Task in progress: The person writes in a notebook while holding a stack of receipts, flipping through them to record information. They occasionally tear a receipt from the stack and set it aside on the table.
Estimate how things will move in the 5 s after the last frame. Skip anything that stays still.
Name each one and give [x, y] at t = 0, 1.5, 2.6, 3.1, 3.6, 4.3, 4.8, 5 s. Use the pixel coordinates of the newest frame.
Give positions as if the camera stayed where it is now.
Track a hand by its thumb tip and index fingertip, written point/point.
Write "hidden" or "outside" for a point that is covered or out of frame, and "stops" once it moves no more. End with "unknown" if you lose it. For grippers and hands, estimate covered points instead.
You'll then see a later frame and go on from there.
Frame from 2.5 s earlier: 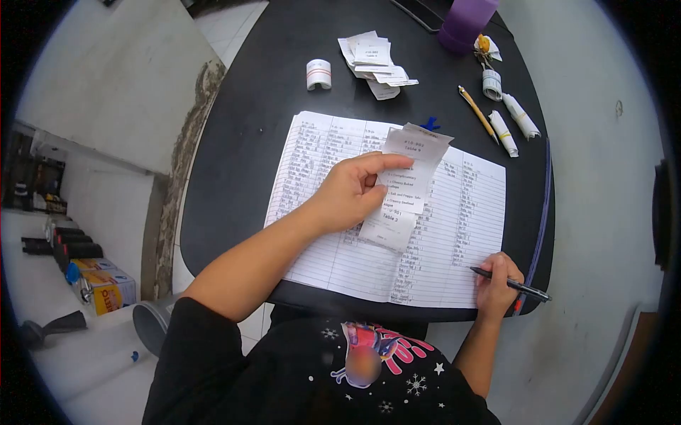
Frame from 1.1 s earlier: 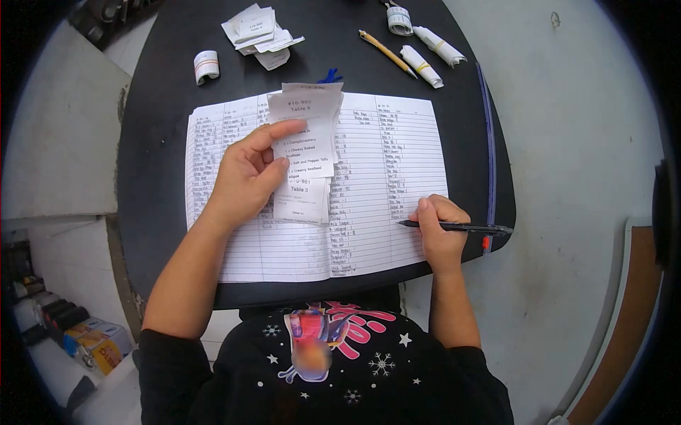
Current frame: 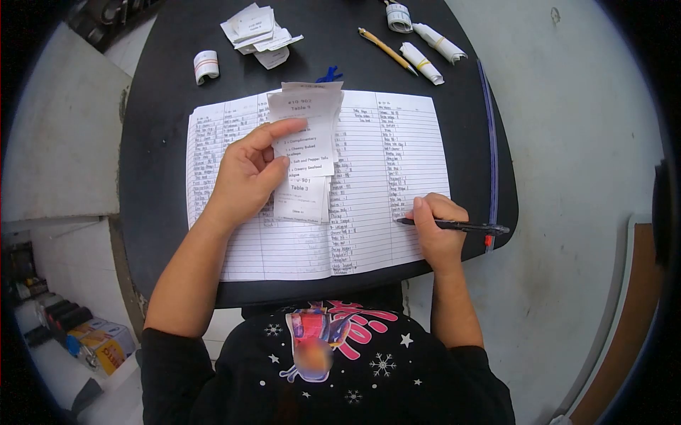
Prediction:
black pen: [453, 225] [456, 227] [461, 226] [460, 226] [463, 226] [475, 213] [468, 199] [468, 200]
right hand: [414, 201]/[420, 218] [419, 201]/[426, 219] [425, 200]/[428, 216] [426, 199]/[429, 217] [428, 200]/[435, 219] [442, 188]/[434, 204] [436, 174]/[429, 194] [435, 176]/[430, 196]

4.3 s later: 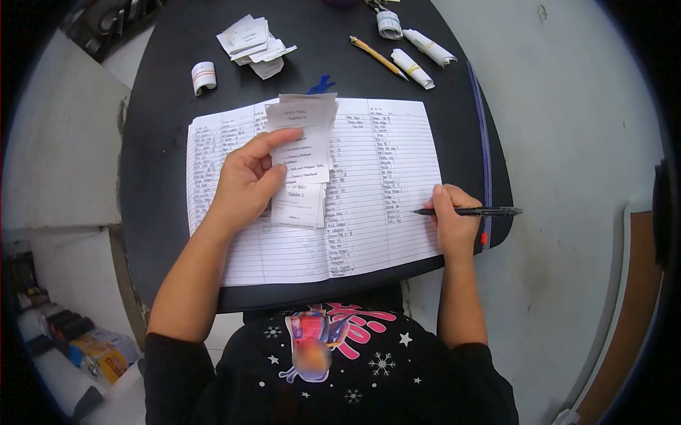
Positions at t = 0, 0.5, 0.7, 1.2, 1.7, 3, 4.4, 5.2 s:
black pen: [468, 211] [461, 199] [460, 200] [460, 203] [460, 203] [461, 213] [470, 209] [431, 127]
right hand: [435, 189]/[428, 205] [428, 176]/[423, 195] [428, 178]/[424, 198] [423, 181]/[428, 202] [425, 181]/[426, 199] [426, 191]/[424, 207] [455, 183]/[442, 194] [376, 95]/[376, 80]

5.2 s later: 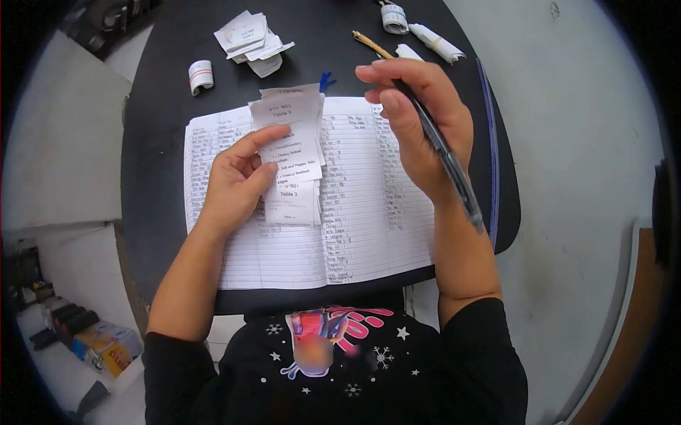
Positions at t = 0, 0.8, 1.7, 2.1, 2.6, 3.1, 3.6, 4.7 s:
black pen: [434, 136] [358, 177] [383, 164] [441, 133] [357, 44] [357, 67] [330, 180] [383, 159]
stack of receipts: [292, 157] [275, 157] [284, 167] [283, 161] [288, 163] [279, 159] [283, 158] [290, 167]
single white receipt: [288, 139] [282, 136] [298, 133] [350, 61] outside [232, 36] stops
left hand: [274, 171]/[286, 131] [251, 144]/[277, 127] [282, 173]/[268, 109] [275, 163]/[248, 109] [278, 166]/[260, 111] [272, 164]/[233, 97] [281, 179]/[266, 108] [271, 173]/[269, 126]
right hand: [373, 100]/[374, 81] [313, 189]/[313, 156] [319, 134]/[337, 124] [385, 79]/[401, 77] [294, 8]/[306, 4] [277, 19]/[282, 18] [298, 198]/[299, 144] [319, 122]/[316, 133]

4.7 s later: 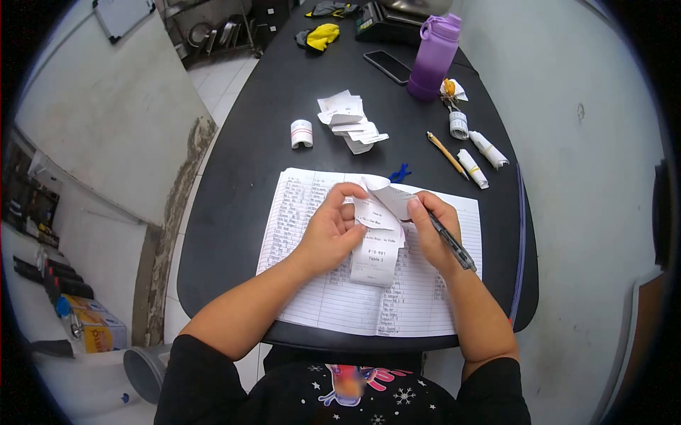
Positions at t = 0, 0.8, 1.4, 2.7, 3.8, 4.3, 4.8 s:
black pen: [447, 237] [401, 256] [400, 257] [403, 256] [403, 257] [408, 253] [411, 252]
left hand: [363, 231]/[370, 196] [375, 232]/[379, 213] [373, 230]/[367, 227] [370, 217]/[371, 230] [370, 216]/[358, 229] [365, 229]/[368, 207] [372, 229]/[370, 203]
right hand: [409, 202]/[402, 210] [390, 235]/[390, 221] [392, 237]/[396, 228] [396, 235]/[402, 235] [395, 239]/[392, 229] [399, 235]/[395, 227] [401, 234]/[397, 226]

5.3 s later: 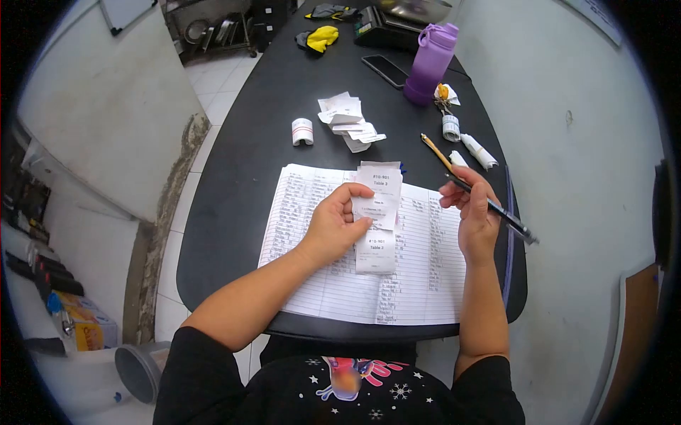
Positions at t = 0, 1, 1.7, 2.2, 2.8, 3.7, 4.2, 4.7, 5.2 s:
black pen: [492, 208] [481, 228] [491, 228] [494, 228] [493, 228] [489, 227] [487, 229] stops
right hand: [471, 185]/[454, 172] [455, 216]/[454, 221] [475, 208]/[467, 217] [474, 208]/[468, 218] [473, 208]/[469, 218] [466, 209]/[463, 220] [461, 215]/[463, 219] [459, 217]/[462, 221] [459, 218]/[464, 226]

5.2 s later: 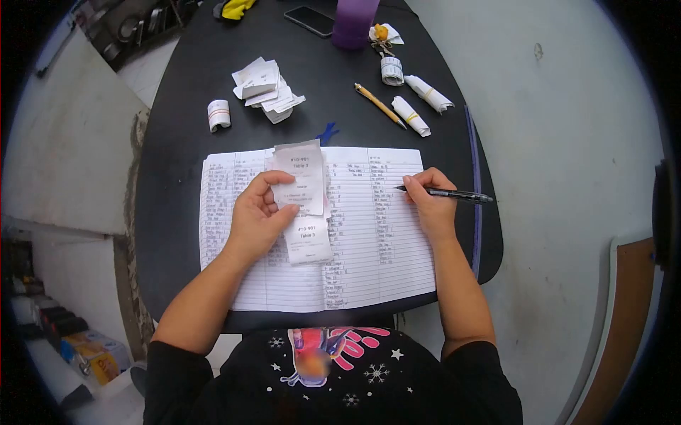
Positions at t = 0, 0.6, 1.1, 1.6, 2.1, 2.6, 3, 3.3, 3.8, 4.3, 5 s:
black pen: [445, 193] [446, 193] [448, 185] [458, 186] [455, 206] [442, 204] [443, 197] [441, 194] [438, 194] [434, 195] [448, 206]
right hand: [406, 179]/[413, 188] [408, 179]/[414, 192] [411, 171]/[417, 186] [417, 173]/[425, 189] [414, 193]/[421, 208] [403, 193]/[409, 207] [405, 187]/[410, 201] [404, 185]/[411, 198] [401, 184]/[409, 198] [400, 186]/[409, 199] [409, 177]/[405, 178]

